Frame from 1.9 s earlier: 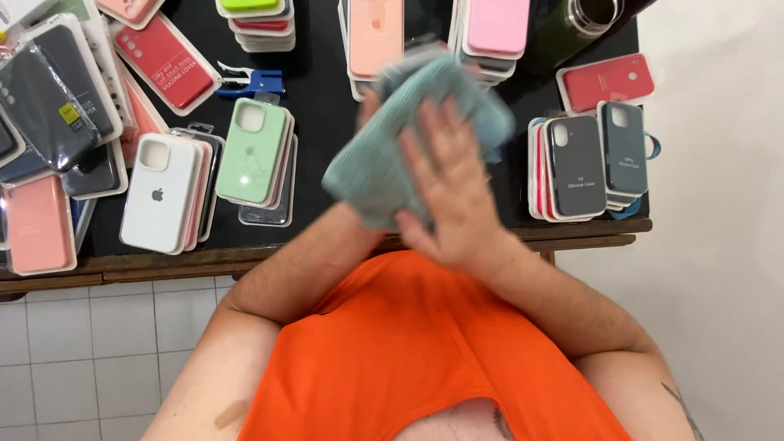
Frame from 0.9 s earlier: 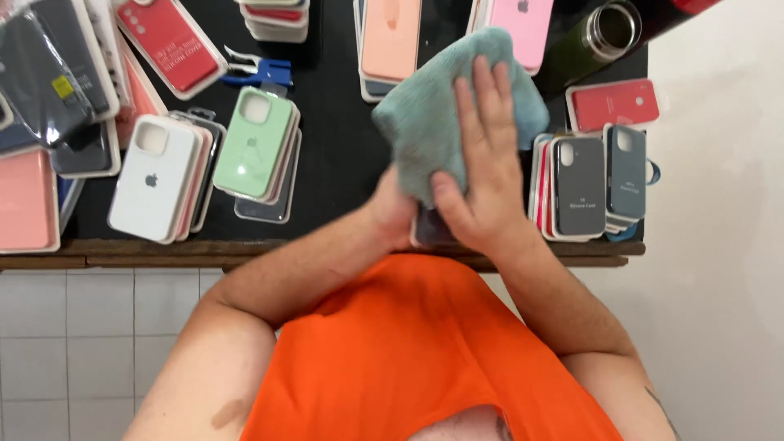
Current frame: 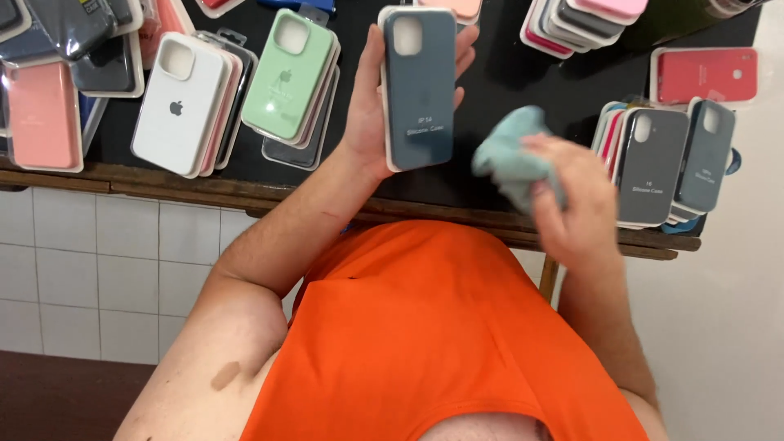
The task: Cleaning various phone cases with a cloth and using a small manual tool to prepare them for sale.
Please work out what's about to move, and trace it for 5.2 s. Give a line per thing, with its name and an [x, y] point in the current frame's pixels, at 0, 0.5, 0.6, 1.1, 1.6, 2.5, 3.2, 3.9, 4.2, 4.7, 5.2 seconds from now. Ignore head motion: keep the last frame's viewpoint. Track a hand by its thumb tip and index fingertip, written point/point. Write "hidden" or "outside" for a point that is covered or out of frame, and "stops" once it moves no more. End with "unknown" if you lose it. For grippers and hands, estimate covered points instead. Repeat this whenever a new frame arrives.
teal cleaning cloth: [517, 157] [528, 139] [530, 143] [523, 150] [523, 150] [538, 140] [453, 151] [463, 140] [529, 108] [555, 142] [547, 155]
dark teal-blue phone case: [419, 88] [435, 121] [431, 126] [405, 126] [405, 126] [405, 126] [405, 126] [405, 126] [405, 126] hidden hidden
pink phone case: [612, 6] [612, 6] [612, 6] [612, 6] [624, 11] [425, 134] [484, 71] [472, 55] [486, 137] [412, 113] [419, 146]
left hand: [372, 32]/[456, 22] [432, 122]/[401, 49] [427, 119]/[415, 56] [422, 118]/[429, 95] [416, 116]/[417, 106] [383, 55]/[444, 32] [434, 36]/outside [427, 13]/outside [498, 76]/[530, 34] [385, 48]/[450, 13] [421, 86]/[422, 52]
right hand: [541, 179]/[525, 147] [493, 169]/[515, 135] [494, 171]/[516, 137] [575, 101]/[607, 75] [588, 4]/outside [549, 124]/[548, 116] [426, 201]/[456, 127] [435, 198]/[474, 118] [487, 181]/[528, 62] [545, 149]/[579, 107] [443, 156]/[476, 88]

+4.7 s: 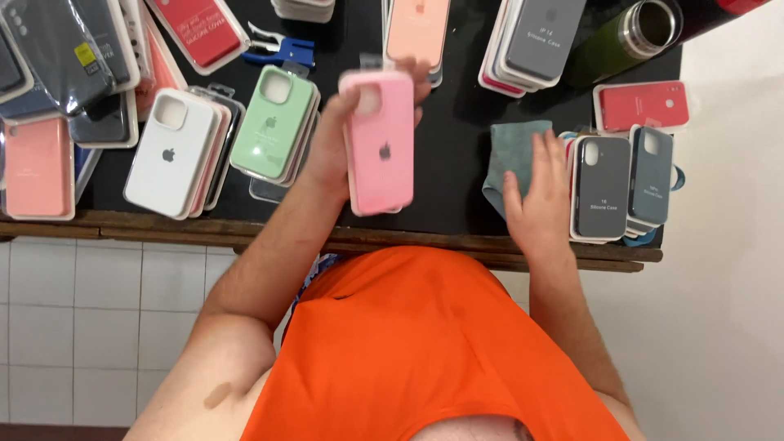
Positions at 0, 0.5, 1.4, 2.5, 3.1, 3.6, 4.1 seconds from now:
teal cleaning cloth: [514, 165] [504, 175] [504, 175] [506, 166] [466, 134] [450, 156] [426, 182]
pink phone case: [380, 142] [396, 170] [385, 160] hidden [385, 150] [385, 150] hidden
gray phone case: [543, 31] [543, 31] [543, 31] [404, 151] [447, 218] [457, 83] [411, 106]
left hand: [359, 93]/[414, 63] [394, 124]/[393, 96] [370, 128]/[383, 107] [352, 94]/[441, 96] [429, 126]/[486, 120] [395, 62]/[491, 22] [346, 56]/[435, 36]
right hand: [511, 174]/[536, 136] [419, 184]/[444, 124] [507, 96]/[531, 69] [497, 179]/[501, 148] [451, 184]/[465, 111] [418, 224]/[433, 155] [432, 223]/[410, 195]

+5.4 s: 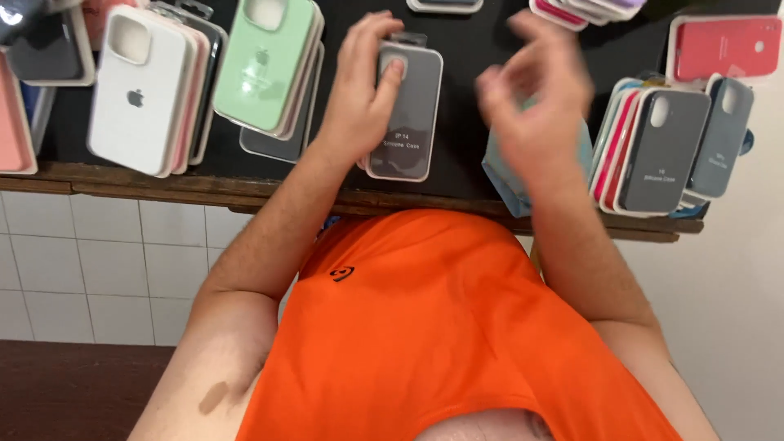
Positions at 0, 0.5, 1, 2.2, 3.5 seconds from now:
teal cleaning cloth: [521, 169] [521, 169] [521, 169] [492, 112] [488, 160]
purple phone case: [625, 4] hidden hidden [490, 115] [416, 88]
left hand: [395, 63]/[398, 30] [405, 70]/[399, 37] [406, 71]/[403, 48] [463, 47]/[532, 55] outside

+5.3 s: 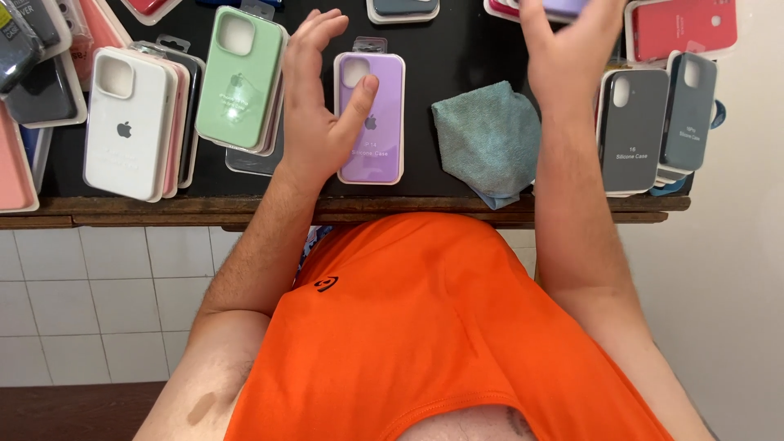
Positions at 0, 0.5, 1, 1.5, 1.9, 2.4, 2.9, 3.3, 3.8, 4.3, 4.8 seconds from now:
teal cleaning cloth: [488, 141] [488, 141] [539, 113] [449, 105] [433, 129] [503, 169] [547, 168] [537, 165] [551, 148] [527, 167] [591, 114]
purple phone case: [370, 119] [368, 111] [365, 104] stops
lavender phone case: [564, 7] [402, 108] [427, 118] [442, 42] [456, 27] [494, 82] [508, 103] [485, 141] stops
gray phone case: hidden hidden outside outside outside outside outside outside outside outside [577, 67]
left hand: [366, 76]/[344, 25] [376, 93]/[414, 20] [376, 48]/[469, 38] [424, 43]/[510, 41] [386, 20]/outside [438, 17]/outside [481, 95]/[481, 15] [439, 113]/[488, 46] [495, 98]/[527, 67] outside [506, 151]/[541, 85]
right hand: outside [479, 174]/[517, 80] [556, 103]/[571, 79] [435, 187]/[472, 72] [428, 188]/[437, 111] [536, 189]/[508, 142] [563, 163]/[545, 143] [553, 161]/[535, 137] [563, 145]/[549, 120] [539, 160]/[524, 138] [580, 162]/[621, 87]

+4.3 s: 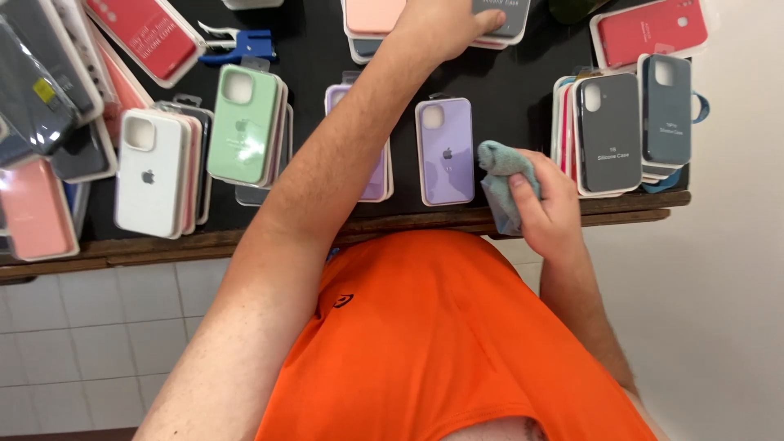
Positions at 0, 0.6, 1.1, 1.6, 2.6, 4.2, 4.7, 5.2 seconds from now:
teal cleaning cloth: [505, 181] [534, 129] [458, 129] [450, 76] [483, 208] [451, 171] [473, 186] [503, 184]
gray phone case: [500, 17] [511, 92] [504, 40] outside [333, 130] [341, 149] [357, 163] [357, 163]
slate blue phone case: hidden [481, 30] [481, 30] [481, 30] [481, 30] hidden hidden [471, 17]
left hand: [503, 19]/[470, 12] [481, 168]/[507, 107] [455, 103]/[511, 114] [418, 56]/[518, 31] [322, 119]/[311, 77] [321, 129]/[316, 91] unknown
right hand: [516, 174]/[503, 155] [538, 172]/[567, 102] [447, 197]/[470, 104] [428, 179]/[454, 58] [494, 206]/[486, 200] [451, 164]/[436, 155] [464, 185]/[463, 165] [500, 180]/[499, 160]

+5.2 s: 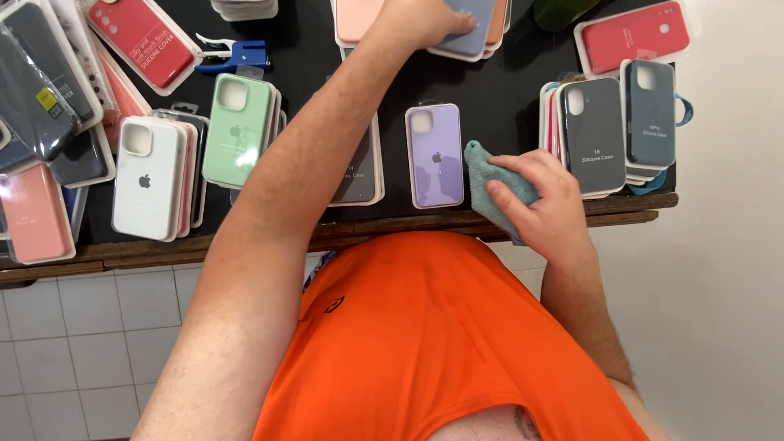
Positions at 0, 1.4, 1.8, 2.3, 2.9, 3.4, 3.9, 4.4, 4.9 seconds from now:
teal cleaning cloth: [496, 186] [479, 110] [457, 209] [497, 193] [502, 181] [506, 196] [586, 125] [514, 112] [493, 166]
slate blue phone case: [463, 25] [449, 216] [368, 102] [331, 144] [356, 158] stops
orange-brown phone case: [496, 25] [496, 25] [496, 25] [496, 25] [496, 25] outside [523, 82] [506, 63] [349, 114]
left hand: [475, 21]/[443, 3] [433, 121]/[508, 121] [299, 53]/[413, 38] [345, 125]/[300, 70] [431, 116]/[427, 70] outside [484, 87]/[541, 38] [421, 16]/outside outside
right hand: [493, 182]/[492, 163] [475, 191]/[495, 85] [480, 218]/[460, 183] [512, 194]/[504, 171] [518, 184]/[509, 161] [519, 195]/[507, 170] [594, 150]/[640, 97] [475, 206]/[517, 102] [514, 169]/[489, 140]

